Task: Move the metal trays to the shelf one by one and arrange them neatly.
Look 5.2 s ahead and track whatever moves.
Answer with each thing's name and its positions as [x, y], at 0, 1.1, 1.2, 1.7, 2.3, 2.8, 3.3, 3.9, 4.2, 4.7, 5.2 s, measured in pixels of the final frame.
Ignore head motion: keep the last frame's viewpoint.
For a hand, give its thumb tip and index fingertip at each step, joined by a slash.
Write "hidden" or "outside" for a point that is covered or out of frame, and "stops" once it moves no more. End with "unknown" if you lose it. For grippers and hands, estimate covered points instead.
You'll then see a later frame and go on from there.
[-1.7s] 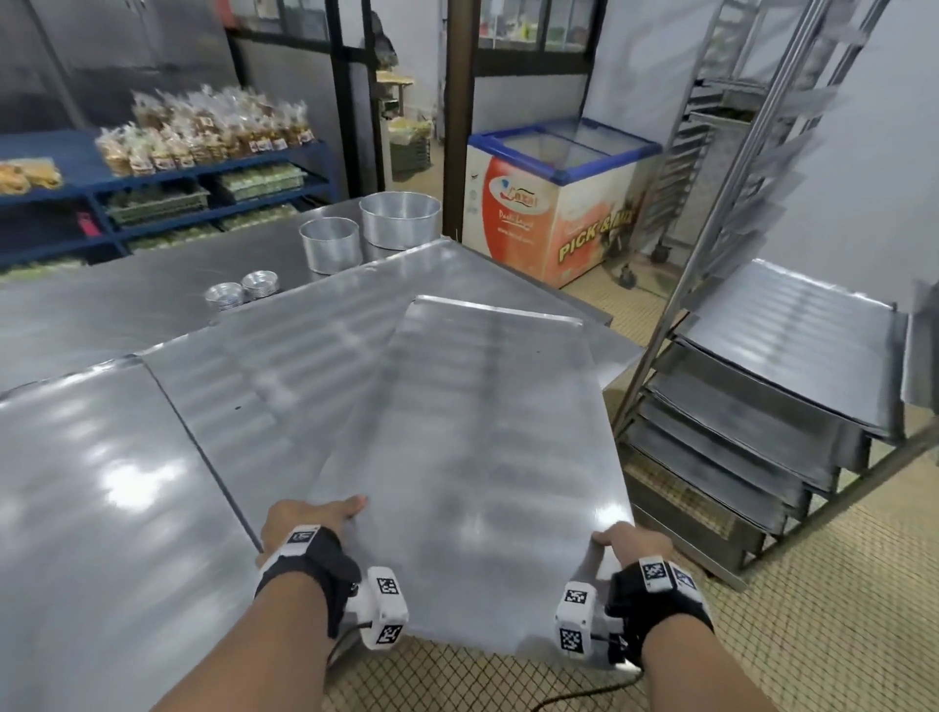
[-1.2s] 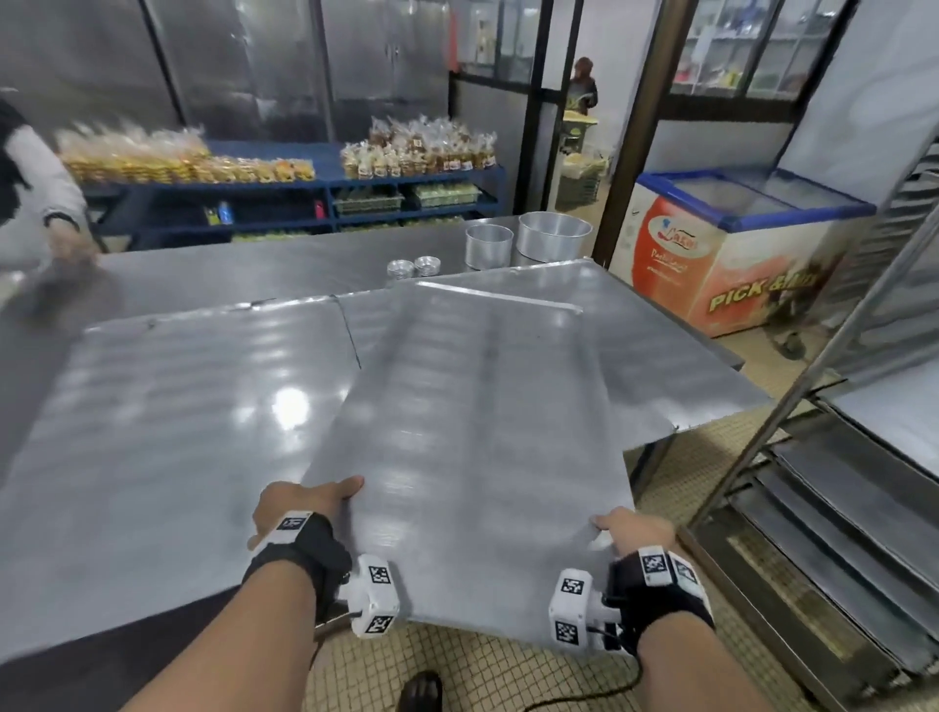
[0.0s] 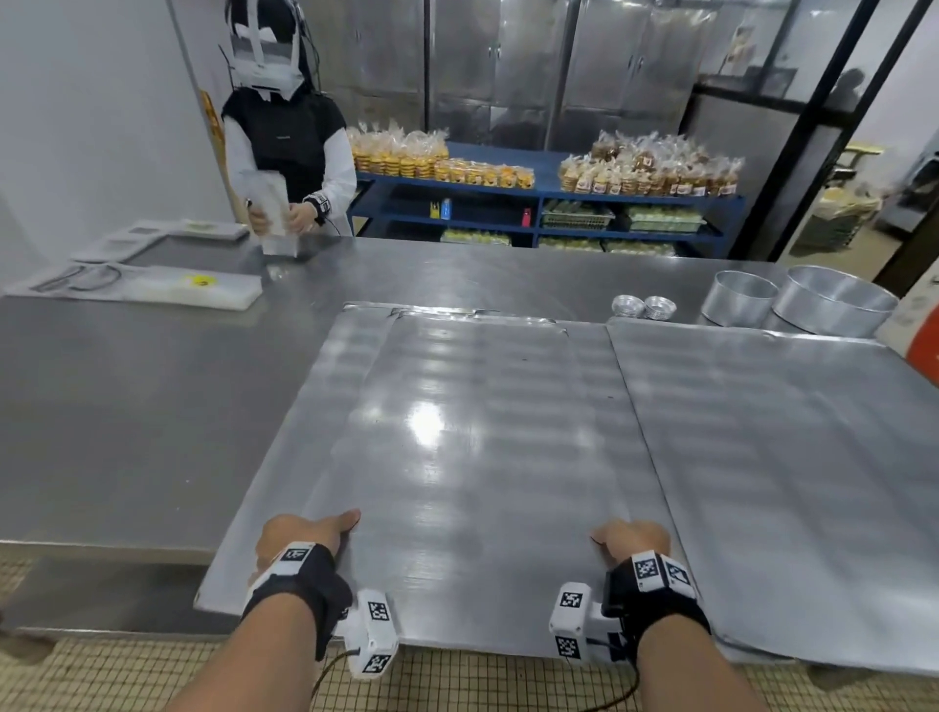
flat metal baking tray: [472, 455] [467, 445] [466, 445] [458, 442] [466, 489] [545, 573] outside outside outside outside outside
left hand: [360, 508]/[325, 544] [354, 500]/[310, 508] [353, 495]/[309, 504] [360, 475]/[329, 488] [346, 511]/[323, 525] [399, 541]/[373, 556] [613, 632]/[573, 628] outside/[888, 700] outside outside outside
right hand: [600, 547]/[609, 550] [572, 517]/[583, 532] [566, 514]/[579, 530] [556, 488]/[568, 514] [584, 536]/[601, 550] [717, 681]/[738, 702] outside unknown

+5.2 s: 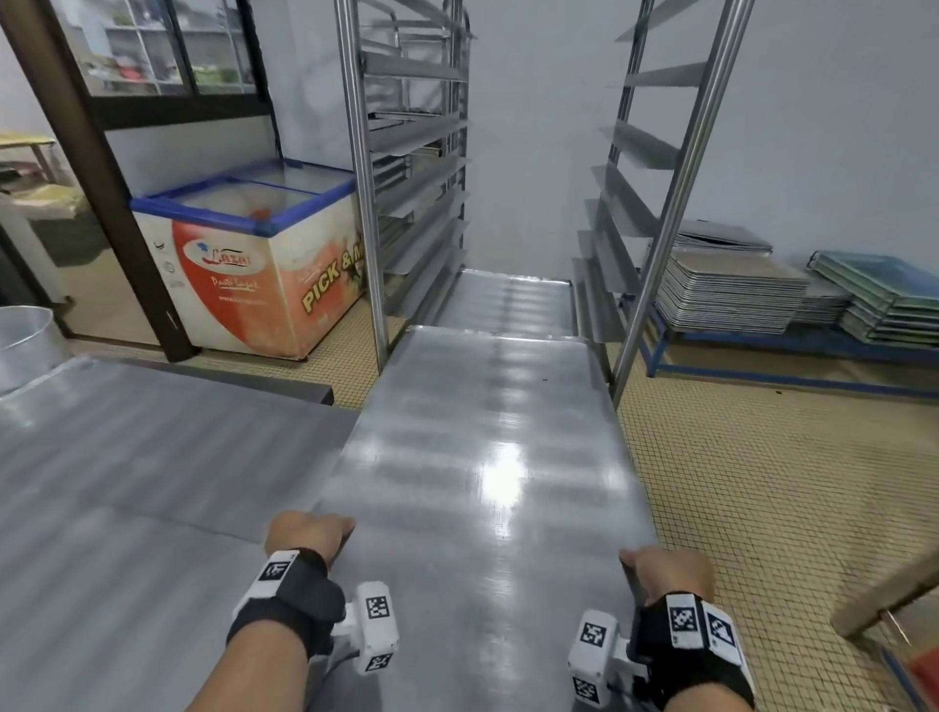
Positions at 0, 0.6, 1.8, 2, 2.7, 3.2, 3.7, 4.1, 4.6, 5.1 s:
flat metal baking tray: [491, 499] [474, 396] [495, 313] [496, 309] [483, 301] [488, 295] [501, 274] [509, 263] [502, 267] [490, 288]
left hand: [354, 528]/[337, 542] [384, 448]/[362, 459] [418, 365]/[396, 377] [419, 361]/[398, 370] [463, 427]/[442, 386] [440, 436]/[449, 376] [451, 396]/[462, 346] [456, 377]/[466, 333] [454, 370]/[454, 343] [312, 464]/[304, 449]
right hand: [624, 561]/[652, 574] [588, 481]/[607, 492] [578, 382]/[600, 395] [577, 373]/[601, 387] [508, 391]/[555, 387] [519, 446]/[517, 383] [524, 404]/[521, 353] [527, 382]/[521, 338] [528, 374]/[518, 341] [392, 405]/[394, 398]

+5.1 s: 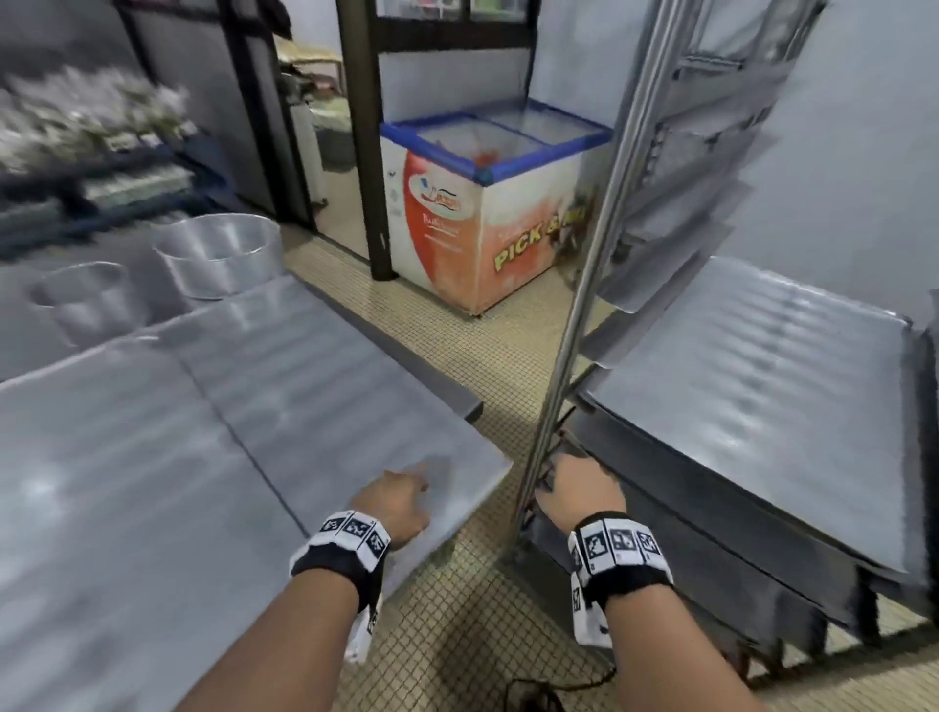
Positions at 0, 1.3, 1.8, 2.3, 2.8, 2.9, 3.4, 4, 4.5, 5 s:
flat metal baking tray: [125, 521] [124, 561] [105, 558] [100, 633] outside outside outside outside outside outside
left hand: [425, 514]/[425, 482] outside outside outside outside outside outside unknown
right hand: [544, 488]/[550, 475] [298, 539]/[343, 510] [306, 519]/[339, 503] [317, 548]/[349, 538] [284, 664]/[320, 634] [275, 685]/[318, 659] outside outside outside outside

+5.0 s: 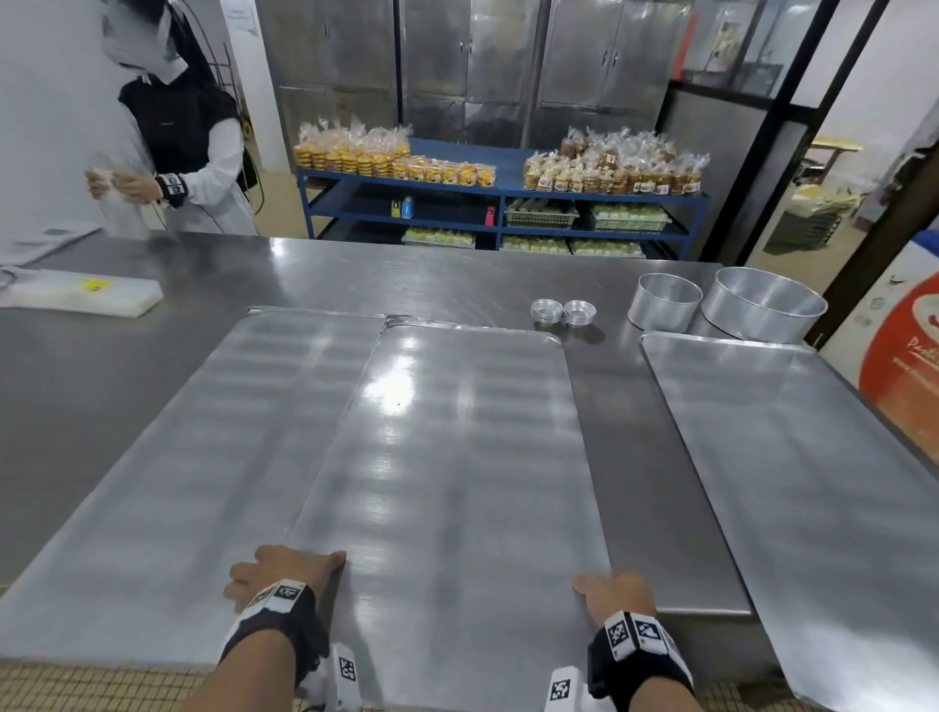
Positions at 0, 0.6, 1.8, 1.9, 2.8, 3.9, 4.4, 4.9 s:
flat metal baking tray: [462, 492] [454, 485] [324, 635] [325, 643] [346, 622] outside outside outside
left hand: [339, 554]/[270, 571] [334, 549]/[264, 563] outside outside [169, 632]/[135, 679] outside/[213, 709] outside outside
right hand: [573, 591]/[591, 604] [565, 583]/[600, 583] outside outside [450, 646]/[509, 663] outside unknown

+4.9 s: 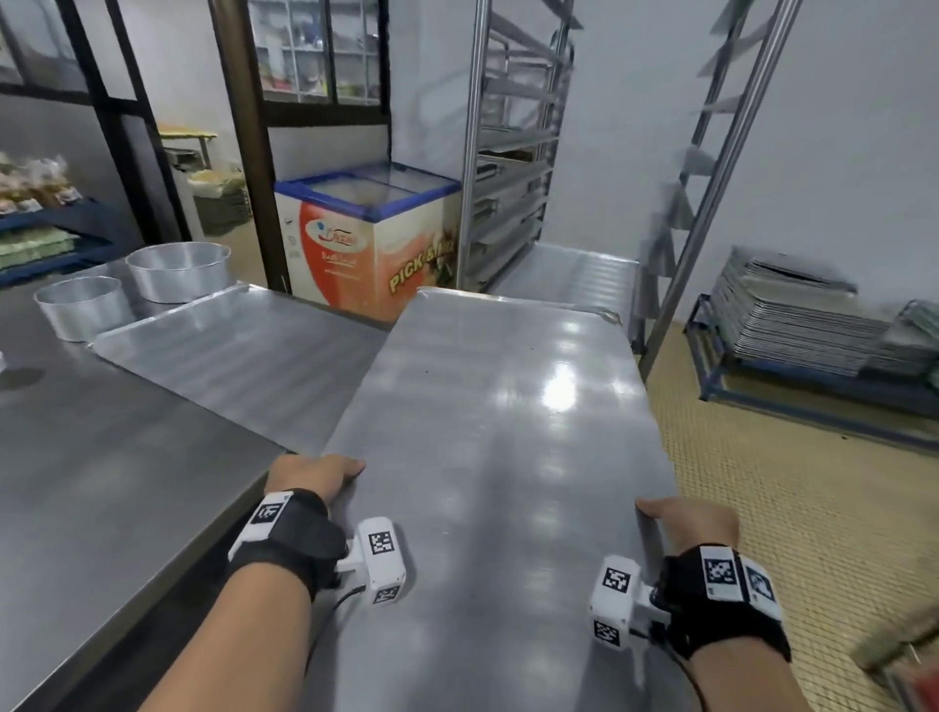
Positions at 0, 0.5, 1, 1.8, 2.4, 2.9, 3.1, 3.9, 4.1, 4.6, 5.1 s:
flat metal baking tray: [502, 470] [521, 299] [494, 244] [540, 202] [556, 199] [540, 203] [526, 192] [545, 180] [556, 174] [576, 171] [579, 179]
left hand: [369, 465]/[342, 473] [427, 383]/[403, 392] [440, 347]/[419, 359] [475, 300]/[457, 307] [490, 280]/[471, 287] [504, 282]/[476, 283] [509, 299]/[487, 302] [502, 335]/[518, 295] [504, 319]/[524, 285] [520, 299]/[536, 271] [534, 295]/[531, 277]
right hand: [638, 504]/[662, 519] [638, 435]/[660, 453] [606, 395]/[621, 402] [617, 335]/[632, 345] [627, 311]/[652, 326] [615, 296]/[642, 311] [597, 304]/[617, 320] [572, 352]/[582, 309] [577, 337]/[584, 301] [586, 314]/[589, 288] [590, 307]/[592, 287]

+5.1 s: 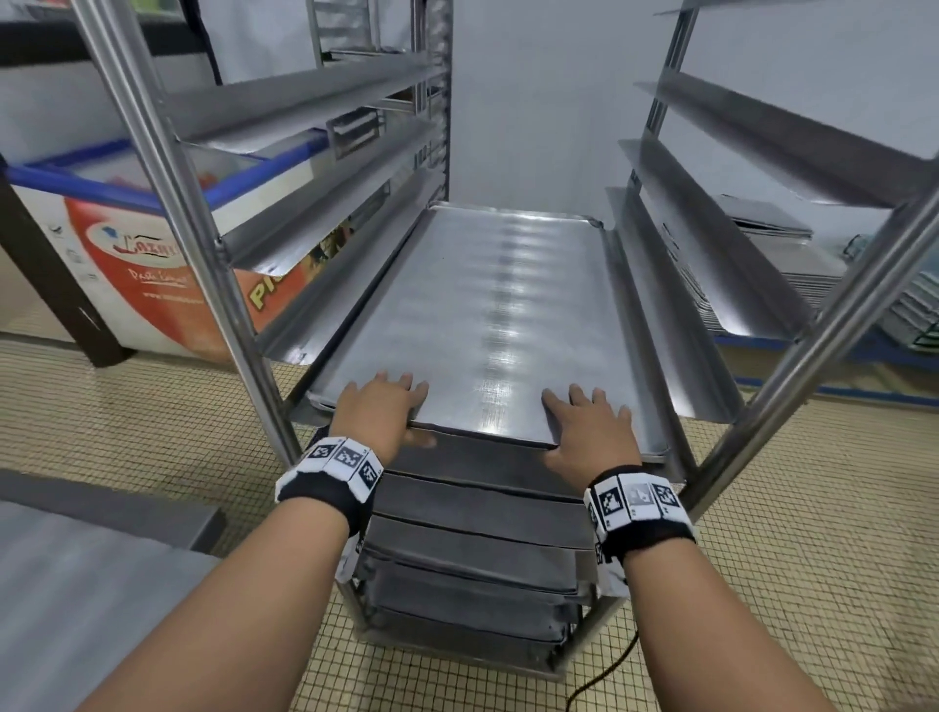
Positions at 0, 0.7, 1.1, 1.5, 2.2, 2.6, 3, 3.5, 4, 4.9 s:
flat metal baking tray: [503, 311] outside outside outside hidden hidden hidden hidden hidden hidden
flat metal baking tray: [81, 602] [81, 602] outside outside outside outside outside hidden hidden hidden
left hand: [433, 440]/[424, 388] [192, 665]/[163, 605] outside outside outside unknown
right hand: [549, 454]/[545, 400] [389, 570]/[394, 514] [200, 681]/[200, 638] outside/[232, 631] outside/[277, 660] outside outside unknown

